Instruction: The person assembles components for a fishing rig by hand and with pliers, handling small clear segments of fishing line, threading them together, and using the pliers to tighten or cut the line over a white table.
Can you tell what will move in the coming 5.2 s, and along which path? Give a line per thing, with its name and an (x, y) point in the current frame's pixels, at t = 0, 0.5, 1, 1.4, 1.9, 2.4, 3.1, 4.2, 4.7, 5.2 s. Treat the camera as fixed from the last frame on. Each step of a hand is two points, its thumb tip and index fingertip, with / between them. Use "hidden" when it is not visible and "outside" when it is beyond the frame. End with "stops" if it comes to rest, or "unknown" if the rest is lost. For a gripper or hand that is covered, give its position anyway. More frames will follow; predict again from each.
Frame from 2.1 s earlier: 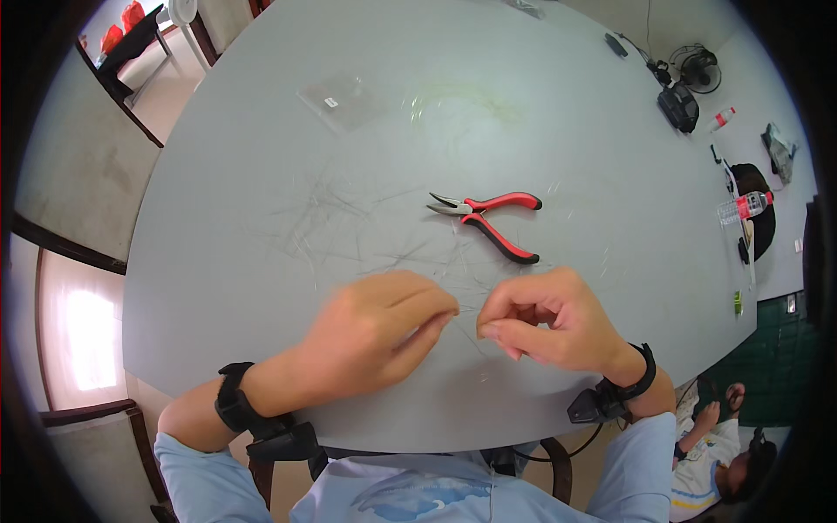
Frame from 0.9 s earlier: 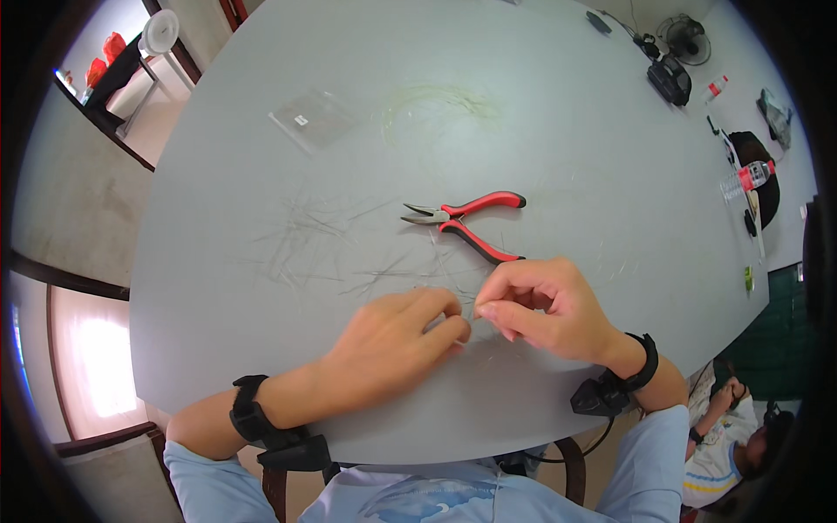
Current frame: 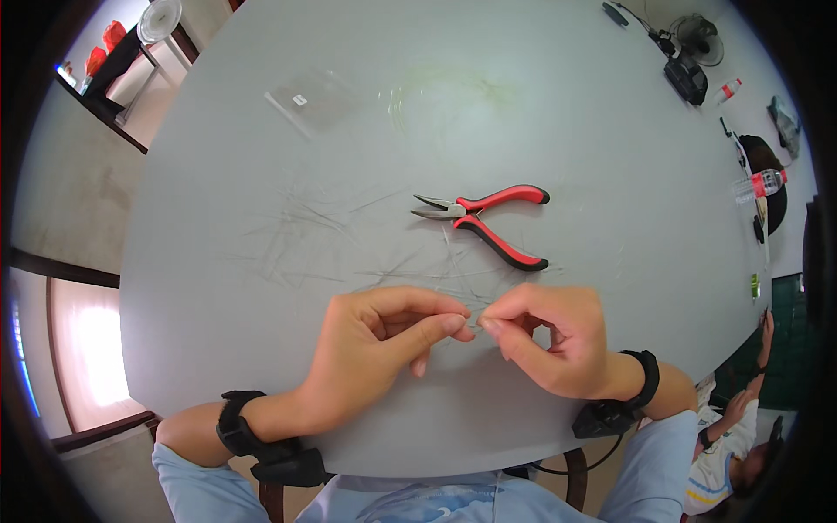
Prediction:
red and black pliers: (467, 213) (467, 213) (467, 213) (467, 213) (467, 213) (467, 213) (467, 213) (476, 208) (502, 248) (502, 271)
long thin fishing line: (479, 322) (475, 320) (475, 322) (474, 328) (470, 338) (468, 348) (484, 361) (453, 304) (446, 280) (452, 291)
left hand: (451, 317)/(461, 312) (447, 316)/(459, 315) (448, 318)/(460, 316) (451, 334)/(456, 327) (451, 349)/(454, 341) (444, 350)/(454, 347) (459, 375)/(487, 360) (433, 306)/(443, 307) (422, 276)/(441, 289) (435, 288)/(449, 301)
right hand: (497, 324)/(493, 329) (498, 323)/(492, 328) (501, 324)/(493, 329) (493, 332)/(494, 335) (491, 335)/(489, 338) (484, 349)/(478, 363) (489, 351)/(487, 367) (504, 226)/(508, 215) (527, 268)/(545, 254) (516, 288)/(538, 279)

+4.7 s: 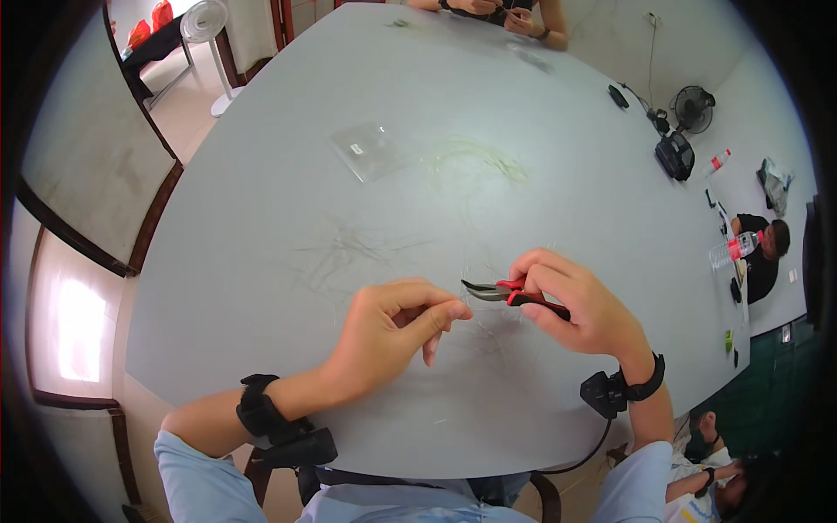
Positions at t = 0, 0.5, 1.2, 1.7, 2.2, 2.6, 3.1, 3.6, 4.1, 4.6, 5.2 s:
red and black pliers: (511, 292) (510, 308) (519, 286) (528, 239) (453, 229) (506, 270) (500, 274) stops
long thin fishing line: (471, 310) (473, 320) (469, 328) (479, 351) (482, 355) (473, 349) (473, 352) (476, 349) (519, 188) (487, 252) (481, 324)
left hand: (455, 305)/(465, 317) (462, 315)/(468, 328) (456, 320)/(464, 334) (469, 349)/(474, 362) (472, 354)/(478, 362) (468, 345)/(470, 363) (458, 344)/(460, 365) (462, 344)/(455, 369) (447, 312)/(443, 341) (456, 298)/(466, 298) (461, 325)/(472, 323)
right hand: (527, 308)/(541, 299) (518, 322)/(534, 317) (523, 300)/(540, 304) (531, 250)/(544, 262) (464, 249)/(479, 249) (513, 287)/(525, 284) (486, 336)/(488, 315) (496, 344)/(495, 345) (536, 186)/(532, 196) (500, 243)/(503, 249) (502, 322)/(500, 325)

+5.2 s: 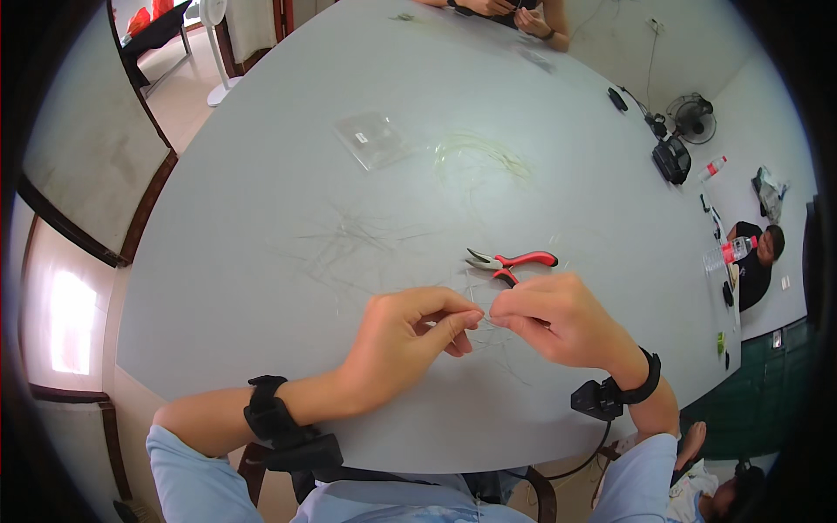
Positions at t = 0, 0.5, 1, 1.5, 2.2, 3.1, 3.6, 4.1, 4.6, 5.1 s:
long thin fishing line: (487, 315) (483, 303) (532, 159) (577, 193) (600, 240) (635, 226) (662, 207) (552, 285) (510, 292) (468, 250)
left hand: (467, 315)/(478, 314) (460, 303)/(468, 300) (480, 335)/(506, 282) (466, 321)/(487, 294) (460, 301)/(475, 285) (461, 308)/(475, 291) (471, 314)/(481, 290) (496, 309)/(504, 287) (496, 298)/(497, 294) (468, 272)/(475, 271)
right hand: (508, 313)/(506, 316) (513, 308)/(510, 309) (534, 149)/(536, 155) (579, 191)/(584, 188) (603, 244)/(603, 245) (643, 227)/(639, 228) (676, 204)/(668, 207) (602, 263)/(595, 272) (519, 316)/(522, 300) (632, 241)/(630, 245)

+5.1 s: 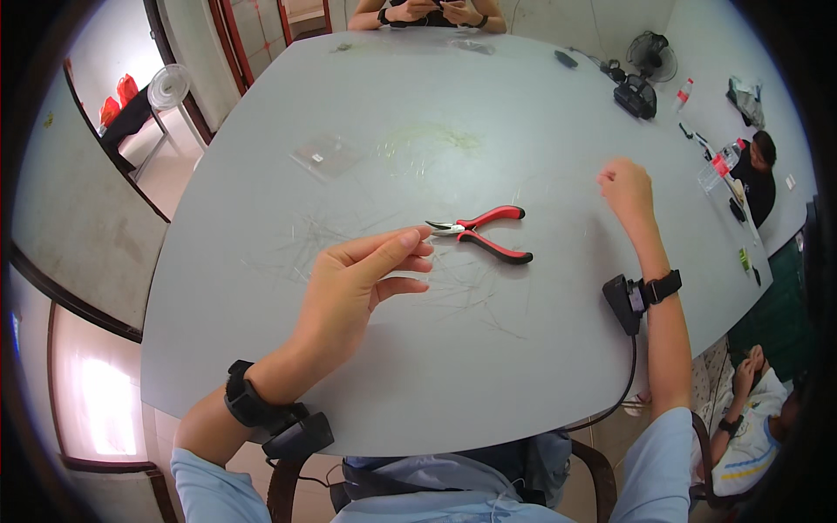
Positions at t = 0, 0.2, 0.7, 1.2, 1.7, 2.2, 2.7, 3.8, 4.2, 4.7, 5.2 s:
long thin fishing line: (433, 229) (425, 224) (426, 218) (455, 257) (458, 309) (469, 325) (458, 292) (461, 308) (457, 328) (462, 337) (463, 297)
left hand: (407, 231)/(426, 235) (393, 222)/(418, 227) (388, 210)/(419, 221) (425, 250)/(442, 265) (459, 325)/(464, 332) (466, 347)/(472, 347) (440, 286)/(455, 290) (450, 328)/(459, 325) (449, 350)/(467, 348) (446, 376)/(459, 380) (469, 363)/(477, 348)
right hand: (608, 176)/(607, 181) (632, 186)/(629, 182) (467, 306)/(460, 299) (530, 189)/(504, 187) (463, 263)/(447, 260) (462, 294)/(445, 241) (466, 315)/(472, 206) (471, 295)/(461, 297) (467, 308)/(453, 310) (478, 299)/(461, 303) (483, 287)/(467, 291)

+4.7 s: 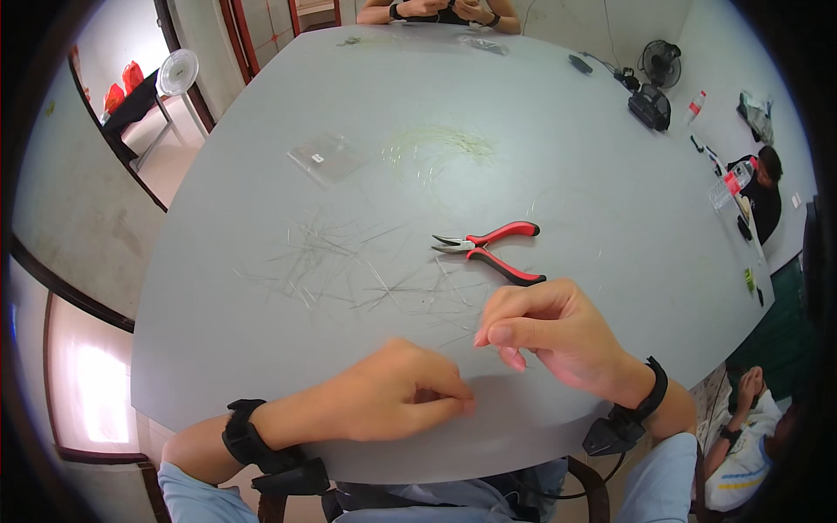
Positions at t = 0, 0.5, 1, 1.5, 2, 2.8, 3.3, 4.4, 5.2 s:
long thin fishing line: (475, 370) (480, 331) (470, 356) (469, 377) (467, 375) (464, 345) (466, 337) (477, 341) (455, 296)
left hand: (455, 406)/(468, 410) (480, 397)/(489, 379) (474, 365)/(483, 367) (469, 386)/(487, 383) (464, 383)/(489, 386) (464, 352)/(481, 349) (464, 341)/(480, 345) (459, 337)/(468, 349) (437, 298)/(456, 300)
right hand: (496, 334)/(476, 337) (502, 322)/(484, 324) (485, 341)/(467, 343) (482, 358)/(459, 358) (485, 354)/(460, 368) (480, 334)/(450, 342) (481, 320)/(449, 331) (501, 296)/(472, 330) (588, 208)/(585, 261)

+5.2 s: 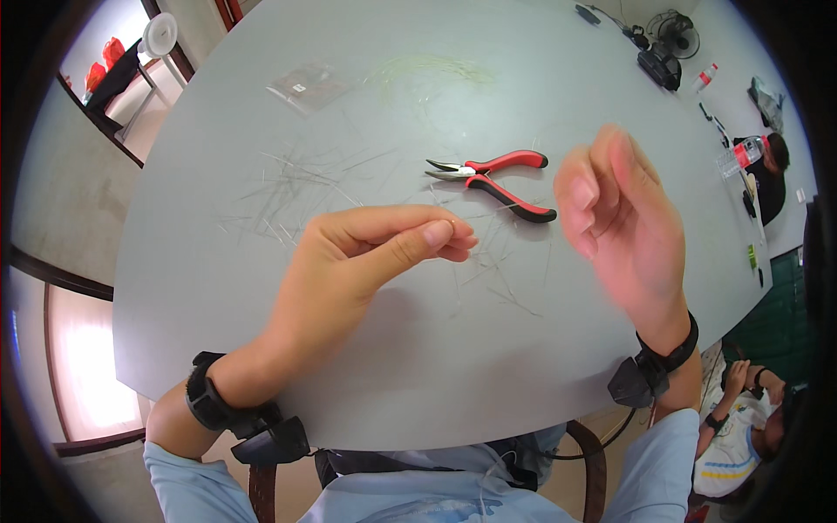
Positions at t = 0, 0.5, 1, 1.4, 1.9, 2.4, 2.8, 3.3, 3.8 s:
long thin fishing line: (458, 225) (452, 221) (429, 229) (418, 233) (415, 230) (450, 233) (460, 239) (470, 238) (484, 209)
left hand: (436, 228)/(458, 233) (429, 223)/(451, 225) (407, 226)/(420, 222) (391, 231)/(404, 229) (390, 225)/(402, 226) (429, 241)/(438, 233) (435, 250)/(448, 242) (410, 230)/(429, 224) (413, 231)/(422, 218)
right hand: (620, 127)/(616, 191) (644, 104)/(643, 129) (609, 117)/(617, 142) (571, 153)/(575, 173) (551, 167)/(567, 187) (499, 200)/(498, 159) (474, 244)/(472, 238) (490, 235)/(482, 234) (498, 209)/(497, 216)

